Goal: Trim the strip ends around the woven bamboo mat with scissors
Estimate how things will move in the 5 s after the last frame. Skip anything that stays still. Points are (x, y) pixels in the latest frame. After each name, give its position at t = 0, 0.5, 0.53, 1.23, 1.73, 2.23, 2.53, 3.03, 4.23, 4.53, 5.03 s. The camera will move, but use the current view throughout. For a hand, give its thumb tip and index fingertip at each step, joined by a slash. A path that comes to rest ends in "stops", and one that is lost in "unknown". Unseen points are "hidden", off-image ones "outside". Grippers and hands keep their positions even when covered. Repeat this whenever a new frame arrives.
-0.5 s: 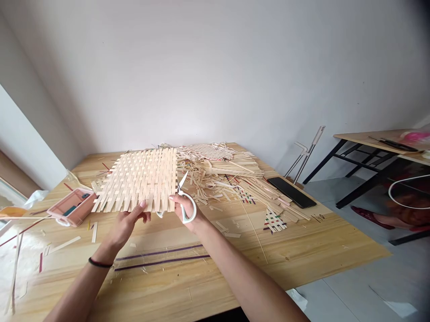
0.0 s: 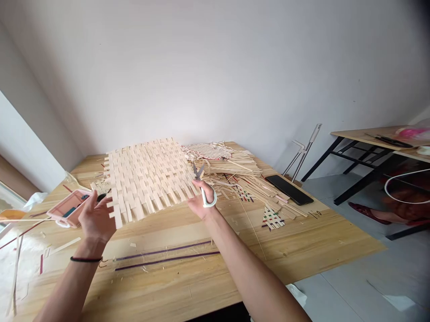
woven bamboo mat: (149, 177) (154, 178) (154, 178) (112, 171) (110, 172) (109, 166) (112, 169) (119, 186) (107, 174) stops
white-handled scissors: (202, 185) (205, 181) (205, 181) (157, 219) (163, 214) (163, 212) (164, 211) (165, 210) (165, 207) stops
right hand: (192, 181)/(191, 182) (198, 173)/(190, 176) (199, 172)/(190, 176) (143, 222)/(148, 220) (148, 211)/(152, 215) (149, 207)/(153, 213) (150, 206)/(155, 216) (151, 205)/(157, 214) (152, 203)/(158, 215) stops

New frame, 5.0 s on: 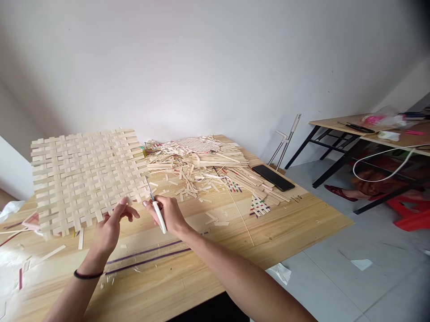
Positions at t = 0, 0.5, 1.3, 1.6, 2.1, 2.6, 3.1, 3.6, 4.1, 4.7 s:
woven bamboo mat: (91, 178) (97, 178) (104, 179) (103, 176) (104, 174) (103, 174) (101, 176) (105, 175) (114, 175) (116, 174)
white-handled scissors: (155, 205) (156, 203) (158, 201) (158, 201) (158, 202) (159, 201) (158, 200) (160, 199) stops
right hand: (141, 204)/(151, 214) (141, 202)/(150, 211) (146, 197)/(152, 210) (145, 197)/(151, 210) (145, 197)/(151, 210) (145, 198)/(151, 210) (144, 197)/(152, 210) (145, 194)/(153, 208) (147, 192)/(155, 204) (149, 192)/(155, 206)

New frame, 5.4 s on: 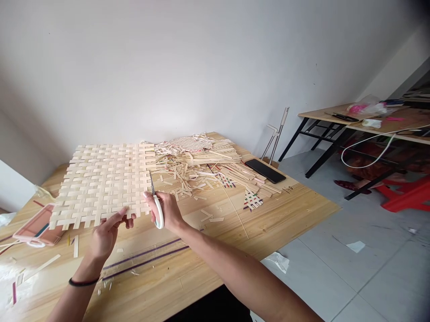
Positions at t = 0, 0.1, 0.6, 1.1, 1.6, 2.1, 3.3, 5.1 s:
woven bamboo mat: (107, 182) (106, 180) (99, 181) (111, 179) (112, 178) (113, 179) (115, 180) (118, 180)
white-handled scissors: (155, 199) (155, 198) (156, 197) (160, 192) (161, 190) (162, 192) (163, 191) (168, 185)
left hand: (125, 209)/(130, 219) (125, 208)/(130, 219) (120, 207)/(121, 219) (124, 214)/(126, 221) (124, 216)/(128, 221) (125, 217)/(130, 220) (129, 214)/(130, 226) (123, 223)/(126, 222)
right hand: (143, 193)/(149, 209) (142, 193)/(149, 208) (143, 193)/(150, 206) (149, 186)/(153, 200) (149, 187)/(156, 200) (151, 185)/(157, 200) (152, 186)/(158, 203) (159, 179)/(160, 192)

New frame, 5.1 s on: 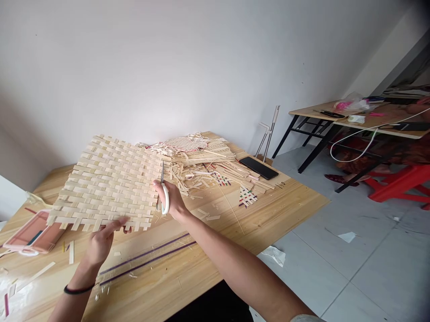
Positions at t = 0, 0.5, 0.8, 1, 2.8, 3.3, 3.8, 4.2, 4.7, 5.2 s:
woven bamboo mat: (112, 182) (114, 182) (116, 182) hidden (119, 184) (119, 185) (86, 191) (97, 196) (104, 196) (112, 197)
white-handled scissors: (163, 186) (164, 186) (165, 186) (165, 185) (172, 179) (171, 179) (160, 192) (158, 199) (157, 198) (161, 196)
right hand: (154, 181)/(156, 193) (155, 179)/(159, 194) (157, 179)/(161, 195) (157, 178)/(161, 195) (165, 171)/(164, 184) (163, 171)/(163, 185) (148, 190)/(154, 195) (145, 195)/(148, 199) (145, 201)/(147, 202) (150, 198)/(150, 197)

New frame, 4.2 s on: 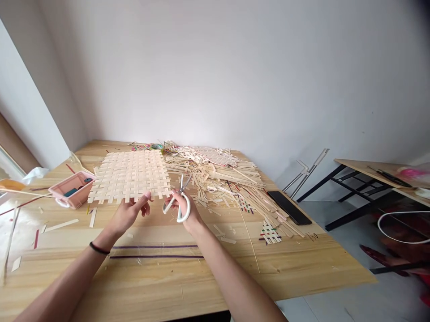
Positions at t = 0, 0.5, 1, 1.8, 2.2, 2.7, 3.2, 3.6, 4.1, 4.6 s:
woven bamboo mat: (132, 174) (138, 176) (143, 180) (157, 165) (146, 154) (142, 151) (146, 149) (152, 153) (147, 149) (149, 159)
white-handled scissors: (180, 197) (181, 197) (185, 196) (195, 192) (186, 192) (175, 199) (168, 204) (168, 205) (170, 203) (193, 194)
left hand: (153, 193)/(149, 212) (155, 197)/(151, 219) (154, 200)/(153, 216) (133, 189)/(128, 196) (136, 187)/(130, 192) (136, 185)/(125, 192) (139, 188)/(131, 194) (144, 193)/(137, 200) (143, 192)/(134, 198) (151, 202)/(148, 211)
right hand: (171, 189)/(170, 193) (170, 195)/(170, 196) (175, 193)/(175, 192) (186, 188)/(188, 187) (178, 188)/(177, 188) (164, 200)/(165, 198) (158, 208)/(158, 205) (158, 208)/(157, 205) (159, 206)/(159, 202) (184, 185)/(184, 187)

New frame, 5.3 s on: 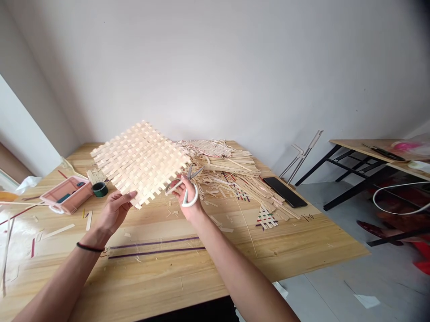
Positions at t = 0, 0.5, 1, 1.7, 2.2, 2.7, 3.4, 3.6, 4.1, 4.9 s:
woven bamboo mat: (140, 161) (106, 159) (107, 161) (110, 166) (106, 164) (104, 165) (111, 165) (115, 165) (120, 168) (114, 171)
white-handled scissors: (185, 183) (158, 206) (160, 203) (161, 202) (162, 202) (162, 199) (166, 195) (167, 195) (169, 195) (173, 190)
left hand: (137, 193)/(132, 198) (138, 190)/(138, 199) (147, 195)/(143, 211) (147, 195)/(142, 213) (147, 196)/(142, 213) (146, 193)/(142, 213) (151, 197)/(143, 215) (152, 200)/(143, 216) stops
right hand: (180, 176)/(178, 178) (143, 209)/(148, 202) (148, 203)/(149, 203) (150, 199)/(152, 206) (149, 198)/(153, 209) (148, 197)/(154, 208) (154, 190)/(157, 201) (156, 189)/(158, 200) (158, 188)/(158, 199) (163, 183)/(164, 196)

